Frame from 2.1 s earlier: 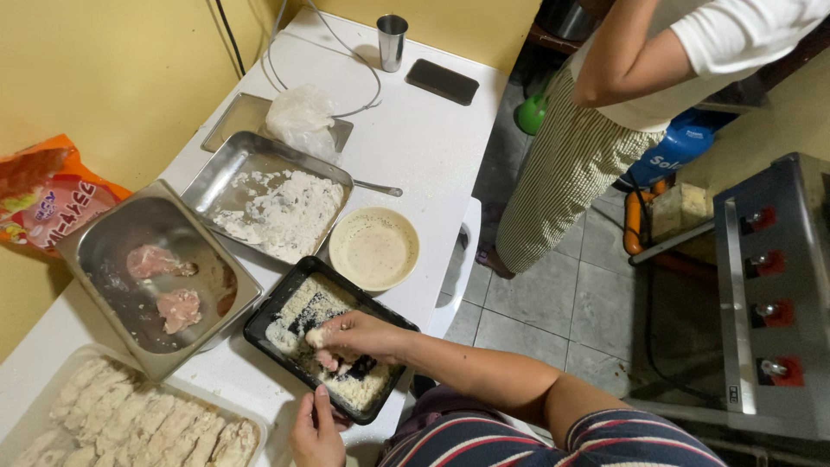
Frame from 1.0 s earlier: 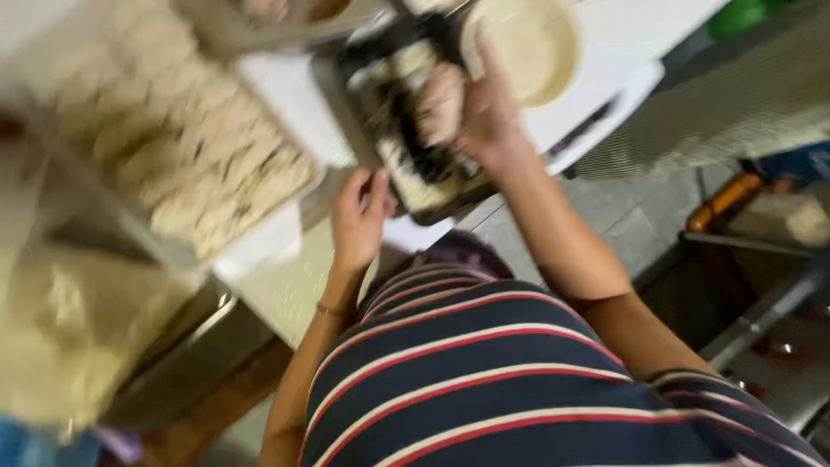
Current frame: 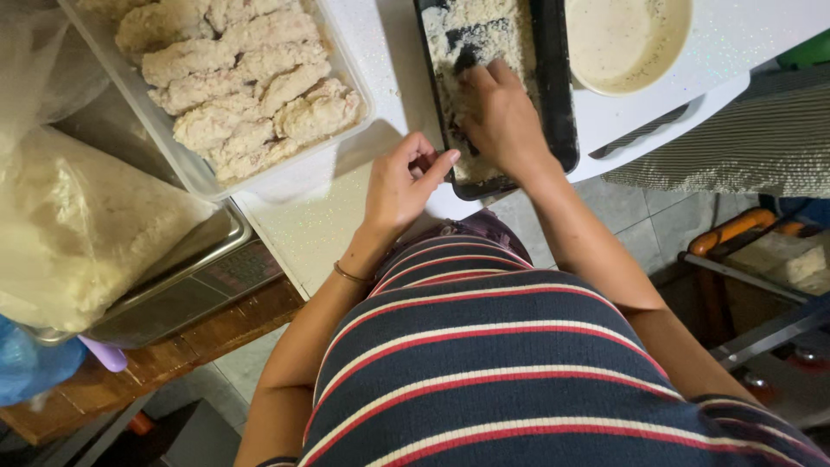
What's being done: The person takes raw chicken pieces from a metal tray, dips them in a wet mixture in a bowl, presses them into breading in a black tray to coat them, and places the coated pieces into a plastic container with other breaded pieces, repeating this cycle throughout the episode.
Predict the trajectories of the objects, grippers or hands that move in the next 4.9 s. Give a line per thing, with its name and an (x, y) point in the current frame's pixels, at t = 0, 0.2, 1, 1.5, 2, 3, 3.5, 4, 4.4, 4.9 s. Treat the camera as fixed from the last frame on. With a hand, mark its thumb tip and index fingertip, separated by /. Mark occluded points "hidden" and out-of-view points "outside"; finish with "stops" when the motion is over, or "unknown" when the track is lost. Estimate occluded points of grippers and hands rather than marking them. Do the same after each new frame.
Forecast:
breaded chicken piece: (464, 110) (464, 114) (469, 62) (305, 84) (286, 96) stops
raw chicken strip: outside outside outside outside outside hidden hidden hidden outside (592, 5)
black breading tray: (498, 80) (493, 76) (459, 58) stops
left hand: (455, 155)/(433, 165) (453, 149)/(431, 162) (397, 164)/(387, 181) (378, 172)/(376, 183) (401, 164)/(397, 168) (417, 159)/(403, 165) (421, 155)/(405, 161) (415, 150)/(402, 156) (413, 148)/(398, 153) (399, 153)/(388, 158)
right hand: (476, 118)/(477, 77) (481, 105)/(478, 64) (445, 40)/(449, 61) (344, 97)/(324, 62) (460, 130)/(471, 124) unknown

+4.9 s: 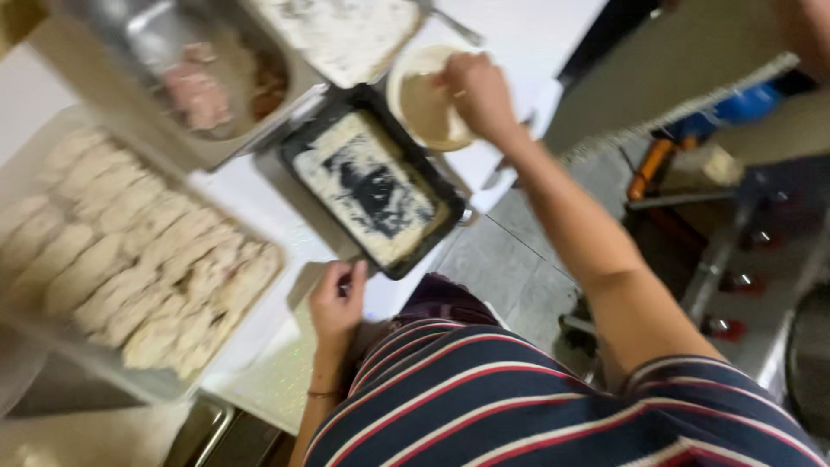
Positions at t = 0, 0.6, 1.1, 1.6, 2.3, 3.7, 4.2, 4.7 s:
raw chicken strip: (445, 83) (419, 116) (431, 121) (425, 117) (454, 98) hidden (397, 143) (349, 64)
right hand: (442, 85)/(431, 76) (429, 112)/(427, 106) (434, 122)/(434, 115) (430, 122)/(428, 109) (458, 93)/(453, 84) unknown

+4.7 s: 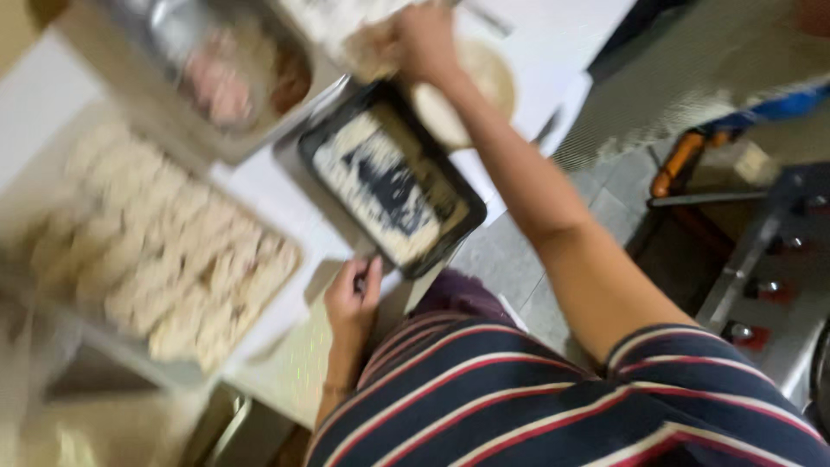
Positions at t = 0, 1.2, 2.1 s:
raw chicken strip: (371, 49) (373, 22) (345, 44)
left hand: (377, 262)/(370, 272) (362, 264)/(355, 271) (361, 261)/(356, 271)
right hand: (365, 43)/(382, 27) (387, 13)/outside (338, 11)/(342, 10)

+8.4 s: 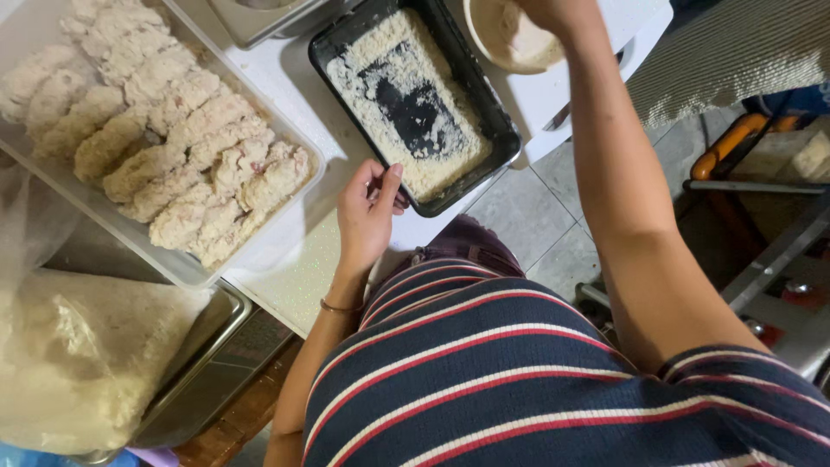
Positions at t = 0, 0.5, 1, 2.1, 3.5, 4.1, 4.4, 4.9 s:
raw chicken strip: hidden hidden (499, 61) (454, 160) (426, 148) (418, 181) stops
black breading tray: (414, 101) (413, 112) (413, 114) (430, 113) (397, 126) (402, 131) stops
left hand: (397, 169)/(393, 189) (407, 180)/(402, 198) (401, 175)/(395, 195) (416, 166)/(408, 186) (377, 183)/(375, 202) stops

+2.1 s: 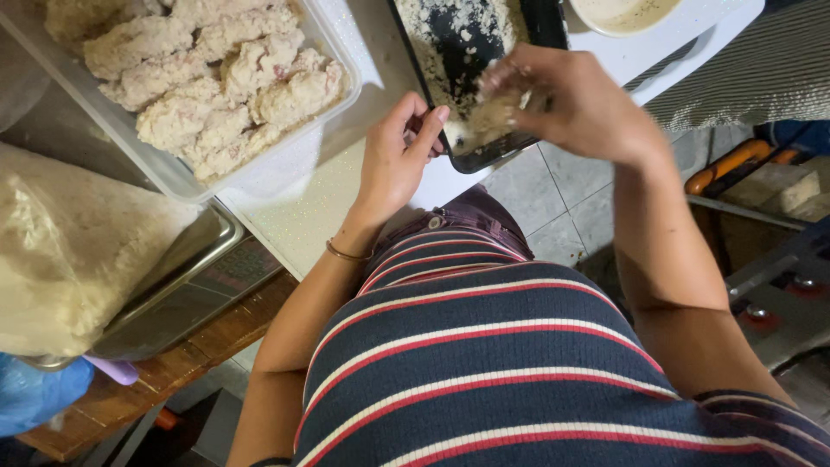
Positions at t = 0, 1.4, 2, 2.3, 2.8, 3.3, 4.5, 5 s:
raw chicken strip: (493, 114) (454, 95) (440, 130) (439, 126) (437, 132) (453, 121) (444, 117) (456, 122)
black breading tray: (477, 52) (428, 62) (434, 68) (433, 67) (435, 70) (436, 67) stops
left hand: (446, 112)/(431, 133) (391, 123)/(385, 144) (397, 125)/(391, 143) (395, 122)/(389, 142) (398, 125)/(390, 143) (399, 124)/(392, 144) (397, 120)/(389, 138) (401, 121)/(395, 142)
right hand: (493, 127)/(483, 91) (461, 106)/(459, 89) (442, 132)/(442, 119) (447, 136)/(439, 106) (441, 146)/(446, 135) (462, 138)/(455, 112) (445, 130)/(450, 116) (464, 146)/(456, 134)

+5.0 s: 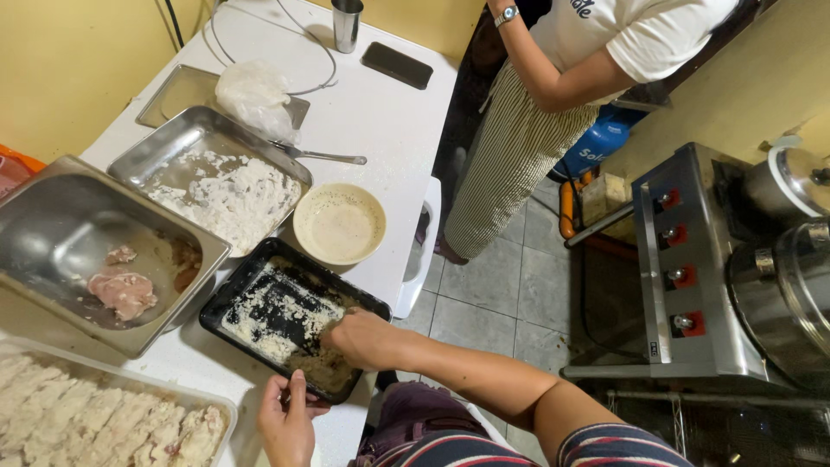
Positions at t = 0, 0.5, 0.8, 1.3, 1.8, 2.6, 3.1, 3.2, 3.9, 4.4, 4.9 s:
raw chicken strip: (331, 342) (326, 339) (328, 342) (332, 339) (334, 342) (328, 335) (328, 339) (328, 344) (322, 341) (320, 353) (309, 351)
right hand: (348, 352)/(337, 349) (330, 345)/(328, 334) (337, 349)/(333, 344) (347, 342)/(329, 324) (356, 365)/(325, 327) (340, 345)/(321, 323) (347, 346)/(317, 327) (346, 357)/(324, 343) (335, 349)/(322, 335) (340, 377)/(309, 345) (320, 357)/(294, 340)

